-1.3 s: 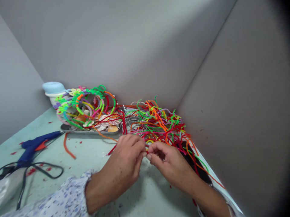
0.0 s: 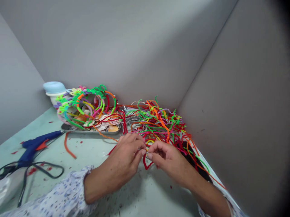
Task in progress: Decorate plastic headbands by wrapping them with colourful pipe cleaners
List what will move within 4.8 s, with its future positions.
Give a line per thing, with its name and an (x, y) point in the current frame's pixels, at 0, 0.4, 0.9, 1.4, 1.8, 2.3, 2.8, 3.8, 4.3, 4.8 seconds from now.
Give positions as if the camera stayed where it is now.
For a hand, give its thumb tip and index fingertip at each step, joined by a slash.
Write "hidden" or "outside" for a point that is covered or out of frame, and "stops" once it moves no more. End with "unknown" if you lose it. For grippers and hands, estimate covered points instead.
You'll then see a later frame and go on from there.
grey plastic headband: hidden hidden hidden (154, 155) hidden hidden hidden (153, 154) (159, 162) (145, 147)
long red pipe cleaner: (146, 168) (148, 173) (148, 174) (146, 179) (148, 185) (150, 189) (165, 182) (202, 151) (184, 133) (183, 143)
left hand: (144, 149)/(148, 154) (144, 153)/(149, 158) (146, 153)/(149, 158) (145, 147)/(146, 154) (145, 146)/(145, 154) (145, 147)/(145, 153) (143, 147)/(146, 151) (144, 152)/(146, 155) (145, 153)/(148, 156) (139, 143)/(141, 147)
right hand: (148, 154)/(149, 156) (147, 156)/(149, 159) (148, 157)/(151, 160) (149, 156)/(146, 154) (148, 156)/(144, 154) (150, 157)/(143, 152) (151, 155)/(147, 150) (148, 149)/(148, 155) (149, 152)/(149, 159) (146, 152)/(144, 148)

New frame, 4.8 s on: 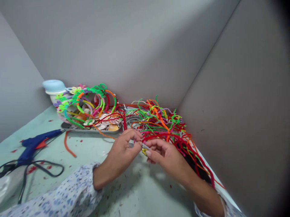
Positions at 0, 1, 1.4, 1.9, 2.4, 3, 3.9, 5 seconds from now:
grey plastic headband: (146, 146) (143, 141) (140, 139) (139, 139) (139, 142) (143, 147) (149, 148) (147, 146)
long red pipe cleaner: (184, 142) (167, 130) (161, 127) (159, 122) (156, 110) (172, 159) (162, 121) (150, 113)
spare red pipe cleaner: hidden (209, 200) (206, 205) (214, 176) hidden hidden hidden hidden
left hand: (140, 142)/(142, 146) (131, 142)/(132, 143) (129, 141)/(129, 144) (128, 141)/(129, 145) (128, 141)/(128, 145) (135, 148)/(135, 147) (134, 147)/(132, 151) (132, 144)/(131, 150)

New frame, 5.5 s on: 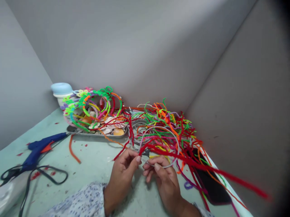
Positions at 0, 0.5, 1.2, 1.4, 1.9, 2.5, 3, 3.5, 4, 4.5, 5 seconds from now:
long red pipe cleaner: (202, 167) (180, 138) (156, 116) (165, 124) (168, 131) (164, 135) (162, 135) (161, 134) (159, 138) (159, 138) (160, 146)
left hand: (141, 156)/(140, 161) (140, 155)/(139, 159) (140, 155)/(138, 160) (141, 155)/(138, 160) (140, 157)/(137, 161) (140, 153)/(139, 153) (141, 156)/(141, 154) (141, 156)/(143, 155) (142, 156)/(144, 156) (141, 157)/(144, 158) (140, 156)/(143, 160)
right hand: (156, 163)/(150, 163) (153, 161)/(149, 162) (152, 160)/(148, 160) (152, 160)/(148, 161) (152, 160)/(148, 161) (152, 156)/(149, 156) (153, 156)/(151, 156) (155, 155)/(152, 156) (154, 156)/(152, 157) stops

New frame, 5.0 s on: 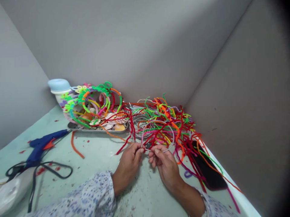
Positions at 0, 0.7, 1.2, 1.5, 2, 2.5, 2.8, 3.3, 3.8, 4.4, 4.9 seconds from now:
grey plastic headband: (159, 121) (158, 120) (158, 120) (159, 127) (162, 134) (147, 116) (144, 111) (151, 115) (158, 122) (157, 117) (157, 117)
long red pipe cleaner: (161, 139) (161, 143) (161, 141) (162, 141) (165, 146) (165, 147) (167, 154) (183, 171) (177, 192) (181, 163) (178, 179)
left hand: (142, 149)/(145, 153) (142, 148)/(145, 153) (144, 148)/(146, 154) (144, 147)/(144, 155) (144, 147)/(145, 153) (138, 141)/(137, 147) (138, 139)/(135, 146) (145, 146)/(141, 152) (147, 150)/(146, 155) (149, 153)/(148, 152) (148, 151)/(147, 151)
right hand: (155, 149)/(153, 151) (155, 148)/(152, 150) (155, 147)/(153, 150) (155, 147)/(153, 150) (156, 145)/(152, 145) (151, 161)/(150, 149) (139, 187)/(131, 184) (148, 155)/(147, 151) (155, 149)/(152, 149) (156, 146)/(154, 149) (154, 147)/(152, 149)

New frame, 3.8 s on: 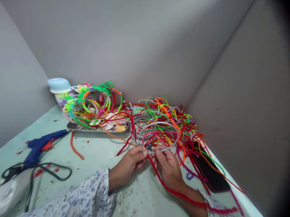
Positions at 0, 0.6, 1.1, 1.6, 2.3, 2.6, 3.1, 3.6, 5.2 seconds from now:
grey plastic headband: (159, 122) (159, 117) (158, 117) (159, 119) (158, 122) (159, 122) (159, 125) (158, 130) (159, 123)
long red pipe cleaner: (181, 196) (184, 165) (182, 182) (179, 159) (170, 130) (169, 132) (173, 135) (182, 143) (177, 143)
left hand: (149, 152)/(148, 157) (151, 154)/(150, 153) (150, 153)/(148, 152) (151, 152)/(148, 154) (149, 151)/(146, 153) (148, 151)/(146, 152) (148, 149)/(146, 153) (146, 151)/(143, 154) (147, 151)/(149, 149)

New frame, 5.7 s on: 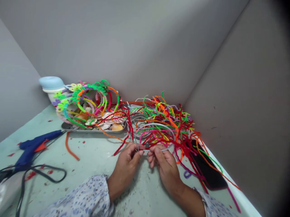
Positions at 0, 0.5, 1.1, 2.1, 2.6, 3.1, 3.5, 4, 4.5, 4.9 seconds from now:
grey plastic headband: (156, 124) (157, 125) (157, 128) (146, 117) (141, 108) (145, 112) (148, 113) (153, 116) (155, 122) (154, 123)
long red pipe cleaner: (172, 142) (172, 143) (172, 144) (172, 144) (176, 154) (179, 159) (179, 162) (175, 193) (174, 194) (176, 195)
left hand: (143, 151)/(145, 151) (144, 151)/(145, 149) (145, 152)/(146, 154) (139, 146)/(140, 152) (141, 144)/(139, 149) (143, 147)/(141, 153) (143, 148)/(142, 153) (146, 150)/(147, 157) (147, 151)/(148, 159) (147, 152)/(148, 160)
right hand: (156, 148)/(150, 151) (157, 147)/(151, 151) (158, 146)/(152, 150) (159, 144)/(155, 139) (144, 156)/(142, 150) (145, 156)/(144, 154) (151, 151)/(151, 148) (157, 147)/(153, 150) stops

